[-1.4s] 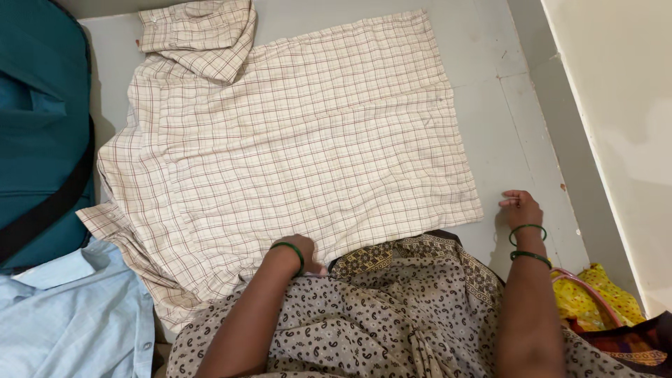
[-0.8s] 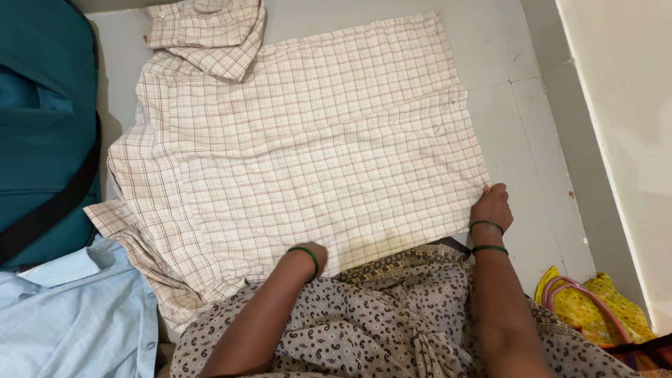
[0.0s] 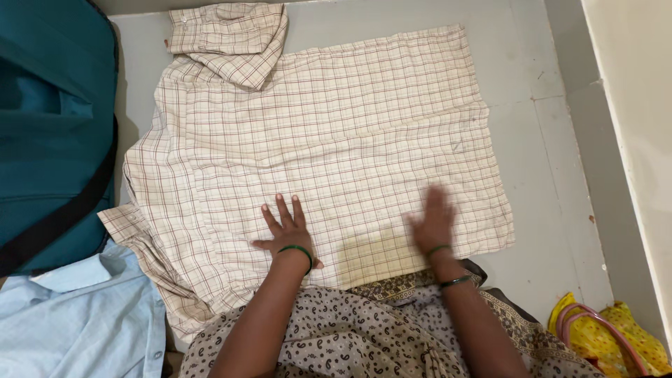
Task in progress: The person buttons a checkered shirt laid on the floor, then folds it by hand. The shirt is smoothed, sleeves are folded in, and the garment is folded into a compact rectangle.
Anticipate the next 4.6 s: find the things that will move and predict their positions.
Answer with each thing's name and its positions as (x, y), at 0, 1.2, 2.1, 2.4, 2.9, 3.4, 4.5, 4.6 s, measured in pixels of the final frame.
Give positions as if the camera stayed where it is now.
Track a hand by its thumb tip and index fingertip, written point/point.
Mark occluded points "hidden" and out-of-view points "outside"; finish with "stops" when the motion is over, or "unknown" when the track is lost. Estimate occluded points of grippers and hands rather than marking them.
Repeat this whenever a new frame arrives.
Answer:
left hand: (323, 267)/(293, 197) (267, 208)/(196, 177) (259, 196)/(186, 174) (228, 184)/(185, 173) (223, 183)/(183, 173) (303, 197)/(264, 165) (297, 196)/(263, 166) (296, 196)/(263, 166)
right hand: (406, 213)/(432, 185) (480, 203)/(510, 186) (478, 85)/(493, 81) (480, 87)/(495, 88) (493, 76)/(512, 65) (249, 97)/(243, 77) (238, 101)/(243, 60) (237, 82)/(243, 42)

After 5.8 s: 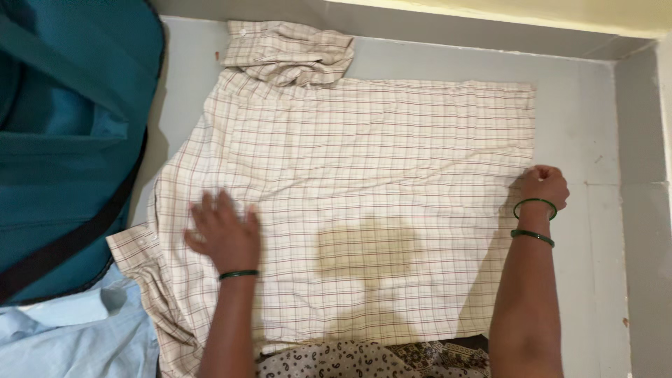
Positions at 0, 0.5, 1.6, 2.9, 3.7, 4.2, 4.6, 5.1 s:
cream checkered shirt: (331, 205) (334, 203) (326, 194) (323, 190) (316, 188) (322, 191) (323, 189) (336, 203)
left hand: (253, 210)/(221, 194) (243, 209)/(202, 195) (288, 216)/(248, 185) (290, 215)/(247, 183) (304, 226)/(259, 198) (359, 331)/(356, 332) (360, 337)/(358, 334) (375, 256)/(351, 210)
right hand: (532, 172)/(534, 173) (527, 169)/(541, 176) (525, 206)/(535, 210) (545, 245)/(542, 262) (545, 264)/(544, 271) (547, 260)/(545, 268) (550, 262)/(551, 269) (478, 189)/(492, 169)

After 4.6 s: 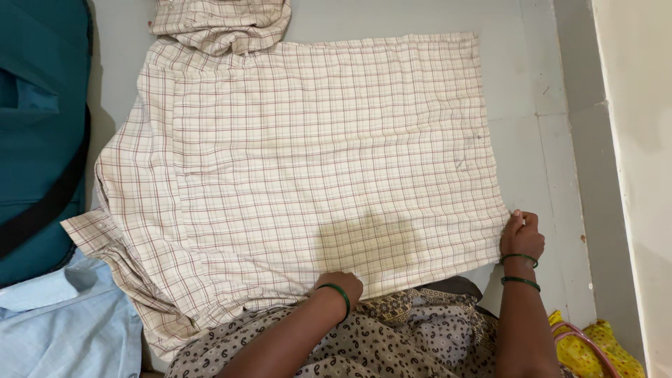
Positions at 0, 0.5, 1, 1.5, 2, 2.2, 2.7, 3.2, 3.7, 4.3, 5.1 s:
cream checkered shirt: (292, 164) (303, 174) (313, 172) (311, 173) (316, 173) (317, 173) (314, 163) (319, 168) (324, 170) (318, 166) (326, 164)
left hand: (341, 303)/(339, 301) (345, 223)/(317, 179) (364, 280)/(367, 221) (365, 281)/(367, 223) (366, 287)/(367, 224) (365, 285)/(367, 223) (286, 185)/(242, 161) (271, 186)/(221, 165) (231, 177)/(169, 166) (230, 179)/(164, 168) (308, 204)/(271, 157)
right hand: (517, 212)/(519, 219) (444, 146)/(456, 125) (302, 91)/(307, 55) (325, 110)/(334, 73) (406, 76)/(428, 49) (407, 72)/(429, 44) (398, 161)/(417, 126) (462, 151)/(487, 129) (465, 155)/(490, 135) (465, 152)/(490, 132) (474, 143)/(487, 128)

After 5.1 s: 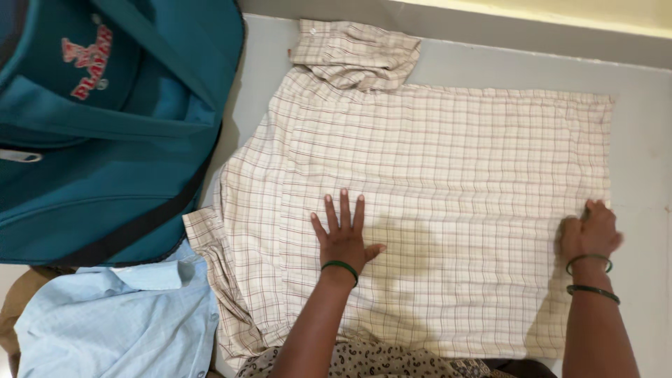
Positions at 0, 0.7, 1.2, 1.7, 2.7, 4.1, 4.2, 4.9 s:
cream checkered shirt: (404, 210) (405, 197) (400, 205) (380, 209) (397, 238) (397, 221) (395, 240) (383, 251)
left hand: (386, 249)/(360, 197) (387, 247)/(363, 198) (386, 248)/(365, 199) (368, 250)/(339, 201) (363, 352)/(337, 288) (309, 283)/(270, 254) (311, 284)/(273, 258) (299, 284)/(274, 252)
right hand: (569, 220)/(587, 207) (324, 105)/(325, 67) (330, 147)/(339, 108) (539, 290)/(570, 272) (534, 318)/(574, 311) (539, 308)/(578, 300) (526, 308)/(563, 293) (264, 362)/(270, 349)

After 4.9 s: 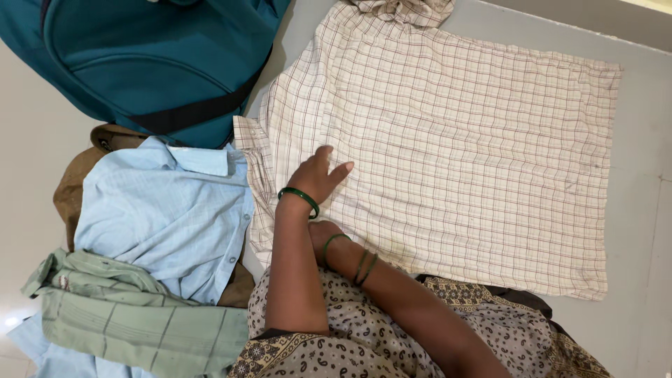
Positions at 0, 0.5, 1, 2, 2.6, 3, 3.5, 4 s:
cream checkered shirt: (425, 152) (422, 143) (409, 130) (410, 125) (432, 116) (431, 117) (437, 121) (440, 125)
left hand: (353, 164)/(328, 145) (236, 124)/(240, 108) (352, 172)/(322, 147) (353, 145)/(347, 145) (322, 117)/(317, 107) (346, 149)/(311, 108) (310, 176)/(301, 168) (329, 177)/(307, 151)
right hand: (300, 251)/(305, 245) (337, 149)/(329, 148) (430, 168)/(432, 155) (558, 271)/(560, 258) (613, 233)/(620, 238) (589, 194)/(616, 194) (605, 214)/(618, 214) (605, 227)/(613, 225)

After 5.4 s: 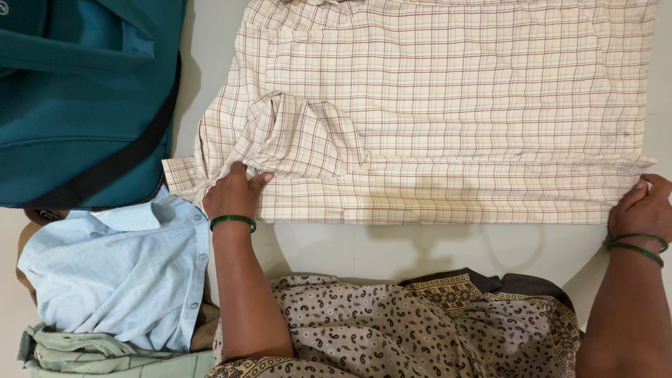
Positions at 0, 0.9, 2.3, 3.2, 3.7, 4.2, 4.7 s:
cream checkered shirt: (415, 110) (405, 123) (379, 130) (390, 122) (391, 125) (389, 128) (383, 123)
left hand: (272, 174)/(242, 172) (231, 213)/(193, 191) (260, 206)/(256, 191) (273, 199)/(263, 190) (262, 204)/(266, 200) (260, 204)/(265, 201) (254, 202)/(262, 208)
right hand: (644, 193)/(644, 189) (580, 164)/(621, 145) (610, 3)/outside (510, 106)/(501, 74) (624, 166)/(622, 164) (557, 215)/(561, 214) (653, 194)/(648, 197)

